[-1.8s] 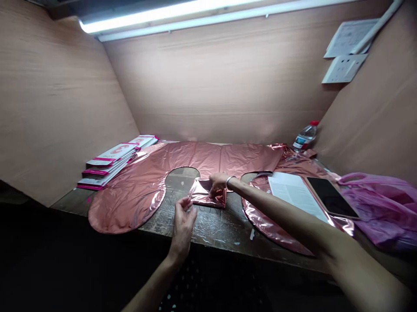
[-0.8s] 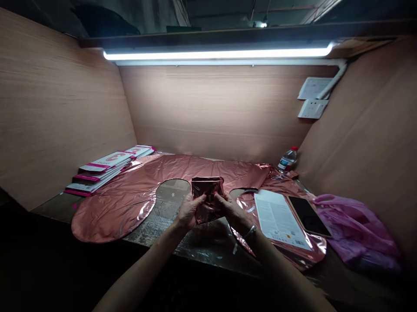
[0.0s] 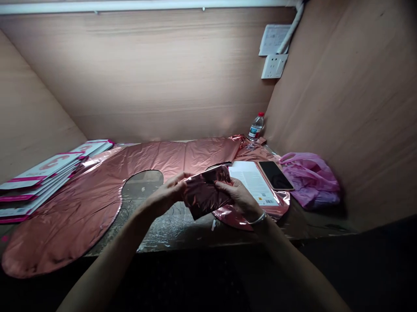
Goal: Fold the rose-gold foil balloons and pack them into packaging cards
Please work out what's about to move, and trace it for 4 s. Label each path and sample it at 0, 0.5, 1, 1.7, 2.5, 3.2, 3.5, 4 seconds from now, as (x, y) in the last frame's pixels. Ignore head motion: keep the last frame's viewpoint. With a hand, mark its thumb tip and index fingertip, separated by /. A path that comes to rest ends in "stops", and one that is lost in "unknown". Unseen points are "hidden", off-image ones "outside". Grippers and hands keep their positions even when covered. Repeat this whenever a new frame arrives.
folded rose-gold foil balloon: (207, 191) (201, 191) (207, 187) (171, 206) (165, 221) (166, 219) (169, 227) (172, 230)
left hand: (193, 190)/(198, 181) (190, 191)/(192, 188) (167, 192)/(168, 192) (163, 204)/(162, 194) (158, 199)/(167, 200) (160, 202)/(156, 192) (169, 216)/(179, 208) (168, 226)/(177, 209)
right hand: (213, 185)/(211, 183) (206, 186)/(205, 183) (212, 188)/(212, 186) (192, 198)/(180, 189) (171, 211)/(170, 207) (175, 233)/(172, 234) (179, 246)/(165, 241) (201, 249)/(177, 239)

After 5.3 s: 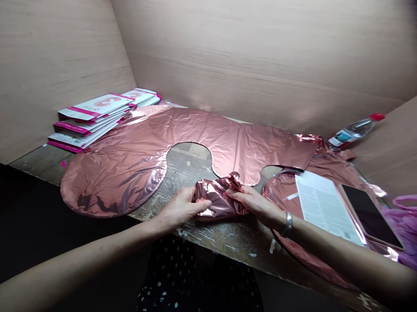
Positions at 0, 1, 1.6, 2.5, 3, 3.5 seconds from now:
folded rose-gold foil balloon: (218, 198) (223, 203) (218, 197) (224, 195) (239, 190) (268, 209)
left hand: (213, 203)/(214, 199) (210, 216)/(226, 210) (220, 230)/(222, 206) (209, 191)/(211, 193) (230, 165)/(227, 177) (269, 206)/(258, 194)
right hand: (224, 192)/(221, 198) (222, 192)/(225, 196) (225, 193)/(230, 178) (228, 210)/(220, 191) (250, 200)/(242, 197) (280, 218)/(271, 209)

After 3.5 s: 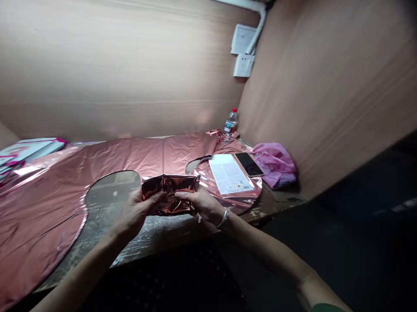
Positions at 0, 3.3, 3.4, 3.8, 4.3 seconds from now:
folded rose-gold foil balloon: (170, 194) (179, 185) (176, 185) (165, 186) (174, 256)
white printed packaging card: (230, 173) (146, 194) (142, 191) (138, 203) (140, 226)
left hand: (165, 192)/(166, 188) (141, 219)/(132, 207) (137, 228)/(132, 211) (130, 229)/(136, 214) (145, 244)/(143, 229)
right hand: (174, 195)/(174, 193) (181, 192)/(184, 191) unknown

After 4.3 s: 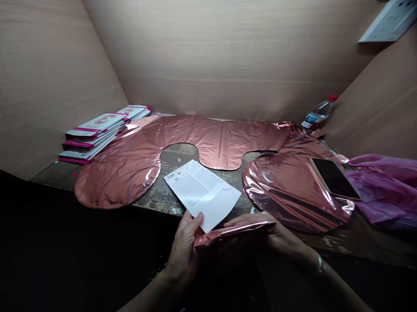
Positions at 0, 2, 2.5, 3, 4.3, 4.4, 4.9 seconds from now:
folded rose-gold foil balloon: (233, 236) (221, 180) (241, 173) (253, 148) (208, 162) (210, 163) (221, 184)
white printed packaging card: (201, 193) hidden hidden hidden (206, 156) (205, 158) (197, 170)
right hand: (248, 236)/(234, 229) (231, 180)/(221, 165) (251, 167)/(235, 150) (264, 149)/(258, 143) (229, 161)/(220, 170) (225, 161)/(220, 171) (217, 173)/(217, 178)

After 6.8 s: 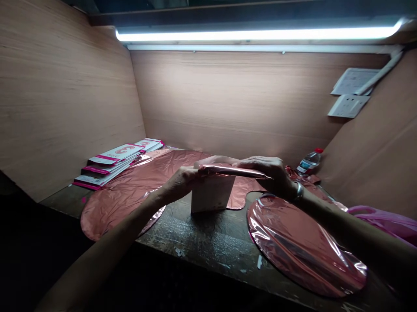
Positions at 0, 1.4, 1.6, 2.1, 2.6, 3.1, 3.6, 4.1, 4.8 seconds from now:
folded rose-gold foil balloon: (233, 172) (232, 159) (235, 161) (233, 194) (224, 208) (230, 207) (259, 210) (249, 229) (238, 235)
white printed packaging card: (212, 191) (221, 191) (225, 202) (249, 293) outside outside (196, 258) (185, 218) (185, 218)
left hand: (206, 176)/(213, 180) (207, 173)/(211, 169) (209, 176)/(209, 173) (223, 224)/(219, 214) (213, 288)/(204, 266) (219, 310)/(220, 306) (190, 245)/(190, 233) (234, 215)/(234, 211) (233, 217)/(228, 215)
right hand: (247, 168)/(236, 172) (236, 159)/(239, 160) (238, 162)/(246, 161) (239, 193)/(242, 195) (229, 212)/(226, 207) (236, 214)/(235, 211) (264, 220)/(264, 216) (253, 232)/(252, 230) (248, 230)/(248, 230)

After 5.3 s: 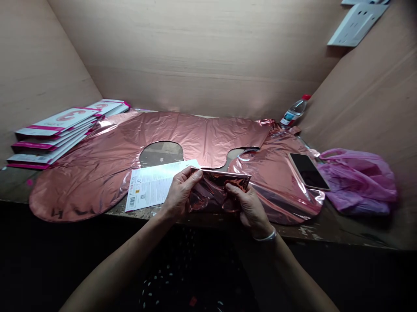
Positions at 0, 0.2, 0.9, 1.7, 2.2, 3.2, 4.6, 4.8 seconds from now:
folded rose-gold foil balloon: (218, 192) (215, 193) (242, 180) (195, 265) (191, 277) (196, 258) (205, 256) (204, 248)
white printed packaging card: (158, 185) (158, 185) (169, 181) (172, 209) (169, 214) (173, 206) (172, 230) (169, 227)
left hand: (206, 172)/(205, 172) (211, 175)/(209, 176) (188, 172)/(179, 158) (183, 234)/(196, 190) (174, 230)/(184, 208) (176, 260)/(195, 227) (143, 219)/(151, 209) (142, 216)/(148, 207)
right hand: (226, 183)/(225, 184) (224, 185)/(224, 184) (245, 174)/(245, 172) (205, 249)/(202, 223) (203, 262)/(199, 232) (205, 243)/(202, 233) (215, 237)/(208, 230) (214, 232)/(206, 226)

